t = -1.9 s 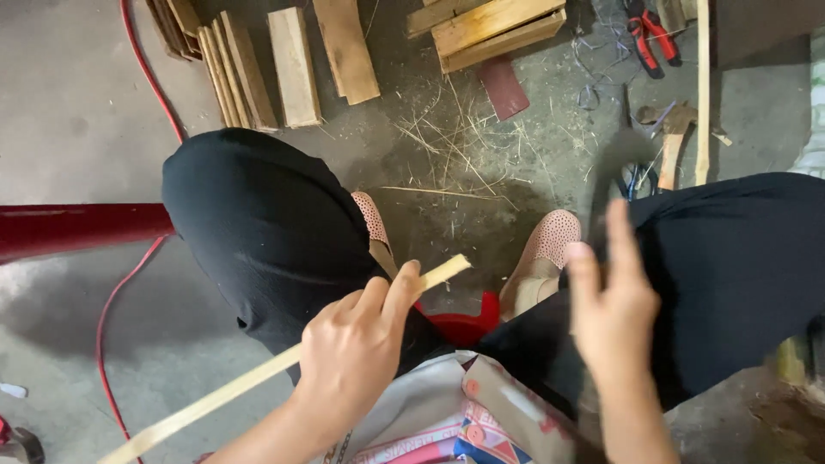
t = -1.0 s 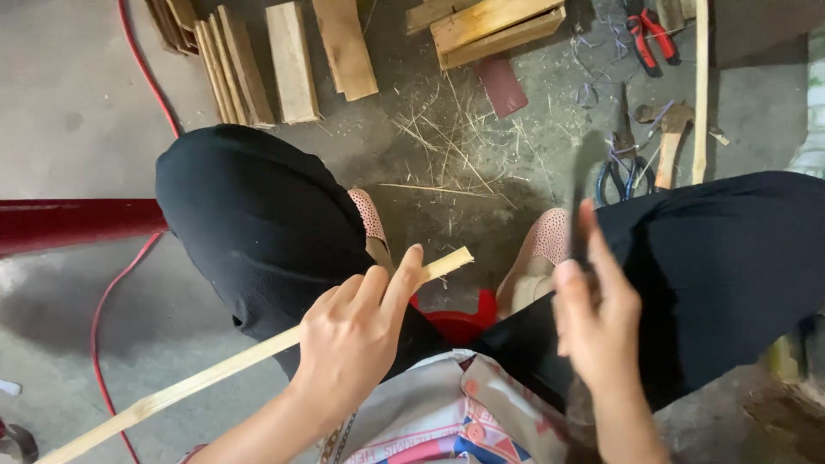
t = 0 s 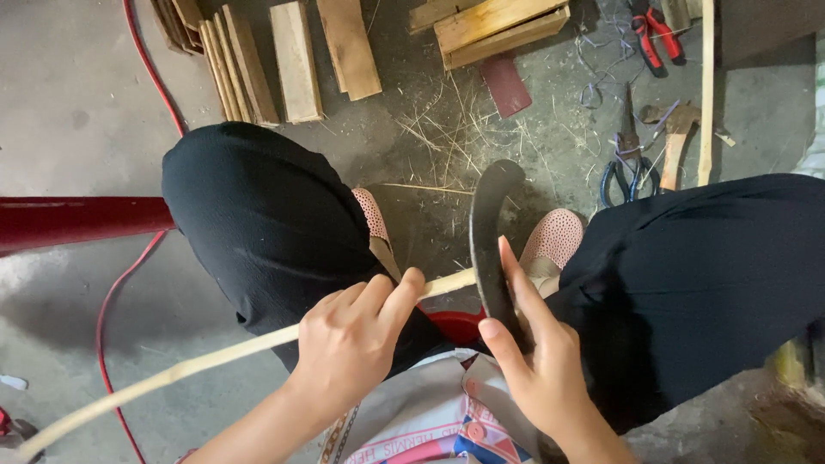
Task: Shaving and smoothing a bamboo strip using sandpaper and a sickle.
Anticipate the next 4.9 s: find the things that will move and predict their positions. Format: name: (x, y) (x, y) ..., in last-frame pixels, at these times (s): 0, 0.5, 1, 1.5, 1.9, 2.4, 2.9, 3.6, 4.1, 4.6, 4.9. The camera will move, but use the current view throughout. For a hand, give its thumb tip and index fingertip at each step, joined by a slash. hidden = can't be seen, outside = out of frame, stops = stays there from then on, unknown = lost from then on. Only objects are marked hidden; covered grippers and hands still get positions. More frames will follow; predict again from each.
thin bamboo strip: (251, 345) (241, 358) (265, 376) (266, 366) (280, 385) (272, 401) (267, 388) (265, 382) (269, 380) (265, 376) (263, 374)
curved dark sickle: (500, 307) (475, 328) (505, 276) (513, 317) (466, 328) (480, 293) (470, 314) (449, 315) (491, 300) (460, 318) (461, 319)
left hand: (384, 287)/(412, 282) (383, 287)/(410, 275) (408, 340)/(423, 317) (411, 293)/(407, 297) (416, 305)/(397, 323) (410, 319)/(412, 327) (407, 304)/(411, 307) (400, 306)/(409, 302) (399, 293)/(406, 302) (399, 300)/(398, 304) (402, 298)/(402, 298)
right hand: (486, 322)/(507, 249) (464, 351)/(487, 267) (505, 291)/(526, 231) (506, 339)/(527, 260) (451, 353)/(486, 266) (476, 311)/(510, 245) (458, 331)/(481, 250) (434, 334)/(466, 252) (481, 321)/(495, 245) (449, 339)/(467, 254) (451, 338)/(467, 257)

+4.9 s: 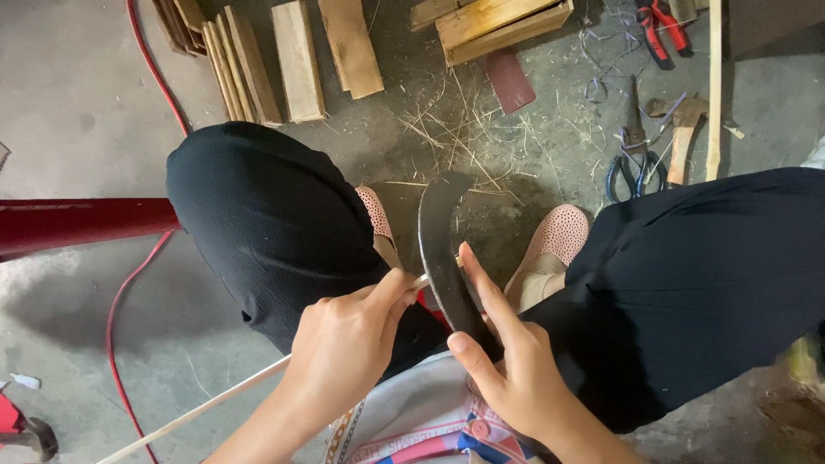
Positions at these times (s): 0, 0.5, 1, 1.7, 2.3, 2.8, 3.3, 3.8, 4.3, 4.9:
thin bamboo strip: (268, 371) (273, 372) (275, 367) (266, 354) (259, 342) (256, 346) (248, 333) (243, 338) (272, 333) (247, 313)
curved dark sickle: (464, 316) (504, 303) (474, 317) (602, 274) (468, 327) (463, 328) (487, 325) (473, 329) (586, 270) (535, 256)
left hand: (405, 295)/(405, 295) (409, 294)/(406, 297) (411, 294)/(408, 295) (362, 281)/(382, 284) (415, 279)/(417, 263) (411, 290)/(417, 269) (420, 283)/(430, 264) (417, 290)/(420, 272) (411, 283)/(421, 256) (442, 239)/(437, 220)
right hand: (454, 335)/(470, 254) (503, 319)/(504, 242) (468, 342)/(479, 257) (608, 233)/(595, 186) (462, 357)/(479, 264) (452, 350)/(475, 268) (486, 362)/(500, 263) (467, 364)/(483, 267) (583, 272)/(592, 208) (534, 253)/(526, 212)

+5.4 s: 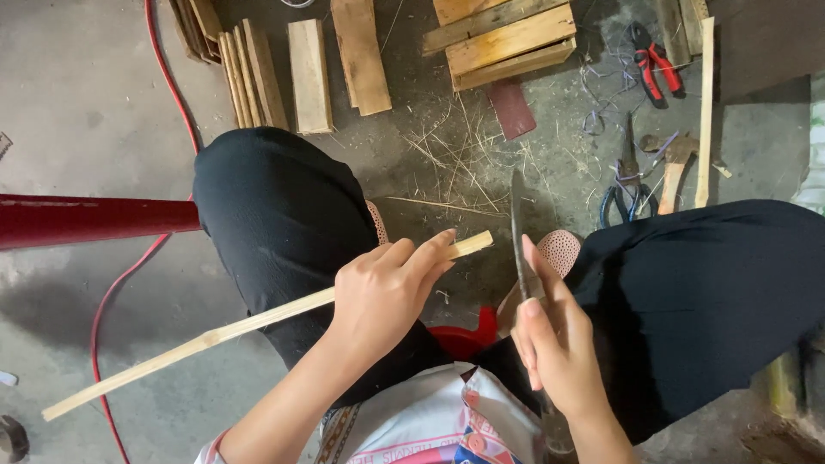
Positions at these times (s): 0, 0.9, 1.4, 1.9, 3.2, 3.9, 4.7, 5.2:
thin bamboo strip: (266, 318) (276, 325) (274, 325) (306, 325) (282, 354) (258, 360) (265, 355) (286, 354)
curved dark sickle: (531, 291) (498, 301) (495, 306) (508, 305) (475, 325) (502, 314) (544, 299) (538, 299)
left hand: (453, 254)/(449, 236) (460, 263)/(462, 235) (457, 266)/(455, 237) (426, 278)/(436, 251) (429, 284)/(433, 253) (424, 298)/(432, 266) (382, 293)/(409, 265) (407, 282)/(396, 271)
right hand: (527, 300)/(524, 245) (489, 308)/(515, 240) (487, 314)/(500, 250) (503, 316)/(512, 251) (471, 342)/(479, 273) (490, 321)/(526, 250) (540, 304)/(558, 243) (533, 307)/(545, 246)

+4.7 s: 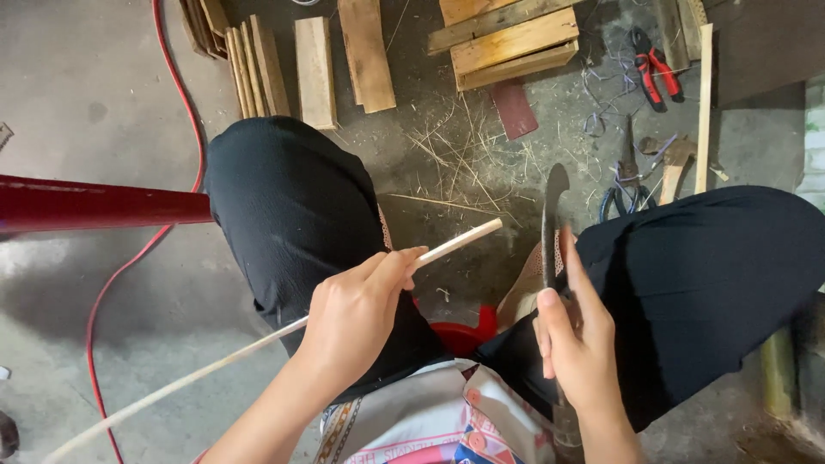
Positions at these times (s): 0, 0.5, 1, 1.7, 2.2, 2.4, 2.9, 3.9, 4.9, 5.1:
thin bamboo strip: (273, 336) (295, 336) (301, 329) (301, 328) (302, 324) (299, 326) (298, 327) (340, 308) (352, 294) (346, 295)
curved dark sickle: (550, 286) (545, 287) (521, 301) (519, 303) (520, 305) (519, 304) (519, 302) outside (718, 188) (720, 183)
left hand: (389, 279)/(418, 251) (415, 269)/(405, 258) (416, 271)/(419, 264) (418, 273)/(419, 272) (424, 276)/(416, 265) (420, 275)/(413, 266) (414, 263)/(408, 262) (443, 256)/(438, 249) (447, 248)/(437, 239) (439, 242)/(429, 235)
right hand: (547, 291)/(565, 232) (540, 293)/(552, 235) (515, 313)/(532, 248) (512, 313)/(529, 250) (513, 315)/(527, 253) (511, 315)/(524, 253) (512, 312)/(522, 253) outside (697, 199)/(733, 199) (716, 202)/(740, 208)

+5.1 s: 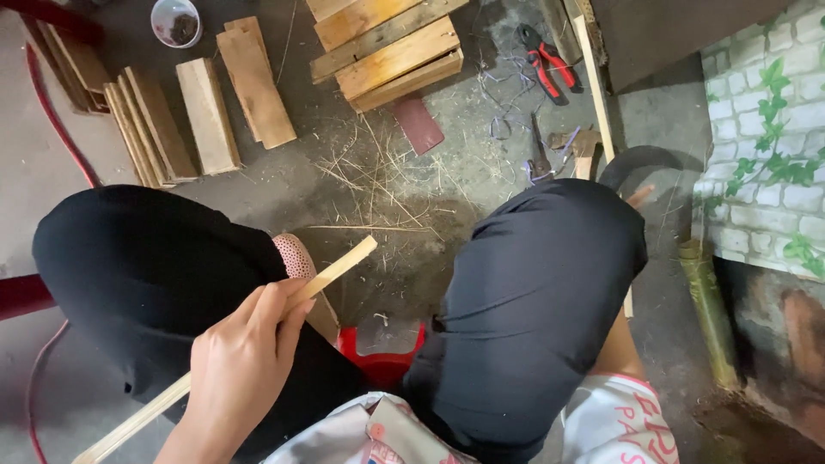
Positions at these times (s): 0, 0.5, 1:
thin bamboo strip: (188, 384) (25, 406) outside
curved dark sickle: (619, 174) (600, 171) (600, 171)
left hand: (302, 301)/(293, 293) (106, 289)/(97, 287) (96, 330)/(99, 322)
right hand: (617, 195)/(645, 195) (680, 268)/(675, 283) (437, 410)/(436, 367)

